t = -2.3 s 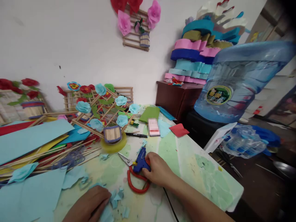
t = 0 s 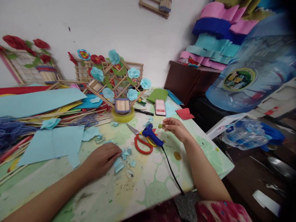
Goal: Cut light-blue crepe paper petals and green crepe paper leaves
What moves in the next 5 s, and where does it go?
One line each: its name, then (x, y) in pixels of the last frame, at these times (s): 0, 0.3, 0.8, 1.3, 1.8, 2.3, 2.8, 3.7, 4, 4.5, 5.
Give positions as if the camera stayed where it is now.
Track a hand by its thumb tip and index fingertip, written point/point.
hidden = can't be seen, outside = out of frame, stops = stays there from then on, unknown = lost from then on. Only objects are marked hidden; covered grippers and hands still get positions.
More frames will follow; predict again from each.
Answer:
blue hot glue gun: (151, 134) (151, 134) (151, 134) (151, 134) (149, 132) (156, 127) (151, 130) (146, 133) (148, 134) (146, 133) (165, 125)
small green paper leaf scrap: (160, 126) (160, 123) (182, 120) (181, 121) stops
left hand: (119, 154)/(122, 153) (118, 154)/(122, 154) (119, 154)/(122, 153) (118, 154)/(122, 154) (121, 150)/(125, 148) (137, 142)/(135, 145) (142, 140)/(144, 143) (114, 151)/(117, 148) (120, 167)/(121, 155) (118, 158)/(120, 159) (117, 154)/(118, 156)
right hand: (165, 127)/(163, 122) (163, 125)/(161, 123) (183, 117)/(185, 116) (164, 123)/(169, 119) (151, 140)/(155, 138) (156, 133)/(157, 133) (151, 136)/(154, 136) (146, 137)/(150, 132) (125, 155)/(128, 148) (149, 139)/(156, 137) (165, 127)/(170, 129)

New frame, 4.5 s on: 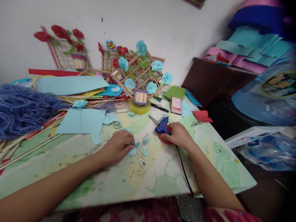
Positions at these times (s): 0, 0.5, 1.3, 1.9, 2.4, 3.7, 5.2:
blue hot glue gun: (163, 127) (183, 123) (181, 127) stops
light-blue crepe paper piece: (133, 150) (133, 150) (129, 153) hidden hidden (152, 149) (134, 127)
left hand: (133, 145)/(134, 146) (133, 141)/(133, 143) (132, 143)/(130, 147) (116, 124)/(113, 126) (136, 141)/(138, 138) (154, 148)/(148, 150) (137, 129)/(136, 131)
right hand: (163, 134)/(170, 134) (181, 126)/(186, 129) (172, 126)/(177, 124) (166, 133)/(166, 129) (165, 134)/(168, 122) (152, 146)/(154, 131) (153, 141)/(157, 127)

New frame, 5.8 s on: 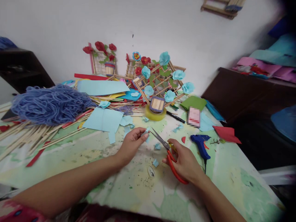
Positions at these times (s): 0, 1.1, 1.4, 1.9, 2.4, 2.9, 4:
light-blue crepe paper piece: (148, 131) (149, 138) (149, 139) (149, 139) (149, 140) (148, 141) (161, 152)
left hand: (149, 134)/(148, 132) (152, 141)/(151, 129) (151, 141)/(151, 129) (151, 142)/(152, 129) (152, 144)/(152, 128) (152, 139)/(150, 130) (161, 157)/(160, 145)
right hand: (164, 159)/(167, 144) (164, 161)/(164, 147) (163, 162)/(164, 149) (162, 163)/(164, 151) (164, 164)/(164, 152) (166, 157)/(167, 149) (164, 161)/(163, 147)

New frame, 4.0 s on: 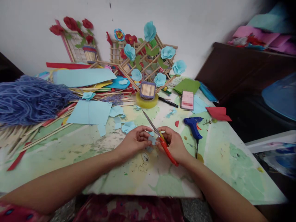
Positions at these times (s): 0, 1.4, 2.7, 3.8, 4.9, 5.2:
red and yellow scissors: (160, 138) (160, 138) (160, 140) (167, 132) (178, 126) (178, 126)
light-blue crepe paper piece: (153, 138) (133, 124) (133, 124) (153, 136) (174, 131) (174, 131)
left hand: (153, 142)/(152, 131) (140, 126)/(136, 113) (139, 126)/(137, 112) (150, 141)/(152, 130) (149, 152)/(162, 149) (153, 137)/(157, 132)
right hand: (157, 146)/(155, 133) (157, 145)/(157, 132) (158, 146)/(158, 139) (160, 140)/(162, 128) (172, 131)/(173, 121) (173, 130)/(174, 120)

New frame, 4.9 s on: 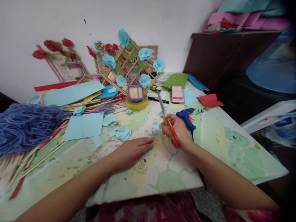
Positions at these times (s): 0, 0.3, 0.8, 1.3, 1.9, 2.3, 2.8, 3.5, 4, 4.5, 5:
red and yellow scissors: (167, 121) (168, 121) (169, 120) (171, 118) (174, 116) (173, 116) (171, 118) (161, 126) (162, 126) (157, 131) (157, 132)
light-blue crepe paper strip: (97, 141) (97, 141) (97, 141) (97, 141) (97, 141) (97, 141) (98, 141) (142, 138) (148, 129) (133, 117) (136, 120)
small light-blue paper scrap: (148, 152) (148, 152) (148, 152) (148, 152) (151, 150) (151, 122) (150, 122) hidden hidden hidden hidden
left hand: (145, 152)/(157, 147) (146, 137)/(151, 132) (151, 125)/(152, 122) (147, 118)/(147, 115) (147, 152)/(146, 153) (147, 130)/(150, 127) (97, 143)/(100, 137) (145, 138)/(143, 131) (151, 133)/(151, 133) (136, 118)/(137, 119) (139, 120)/(141, 122)
right hand: (163, 128)/(162, 118) (164, 127)/(164, 117) (164, 124)/(165, 116) (165, 123)/(166, 115) (166, 119)/(169, 112) (163, 119)/(167, 113) (161, 121)/(166, 114) (152, 134)/(155, 123) (153, 134)/(156, 122) (154, 137)/(155, 124) (154, 138)/(153, 127)

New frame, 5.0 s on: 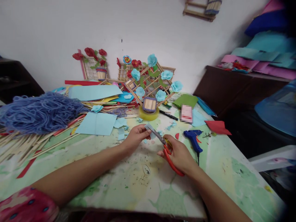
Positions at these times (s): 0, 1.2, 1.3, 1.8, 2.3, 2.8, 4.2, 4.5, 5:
red and yellow scissors: (166, 146) (165, 147) (165, 147) (171, 141) (182, 134) (181, 135) (159, 146) (160, 146) (159, 149)
light-blue crepe paper strip: (149, 129) (151, 132) (151, 133) (158, 144) hidden hidden (138, 134) (138, 135) (139, 137)
left hand: (152, 130)/(153, 132) (151, 130)/(150, 131) (152, 131)/(151, 132) (160, 144)/(156, 141) (160, 187)/(164, 162) (163, 133)/(163, 129) (142, 137)/(142, 134) (141, 134)/(142, 138) (143, 136)/(143, 138)
right hand: (162, 151)/(162, 140) (161, 151)/(164, 146) (162, 151)/(164, 148) (163, 145)/(166, 138) (172, 136)/(176, 130) (173, 138)/(175, 131) (158, 151)/(160, 139) (158, 151)/(161, 140) (155, 155)/(158, 143)

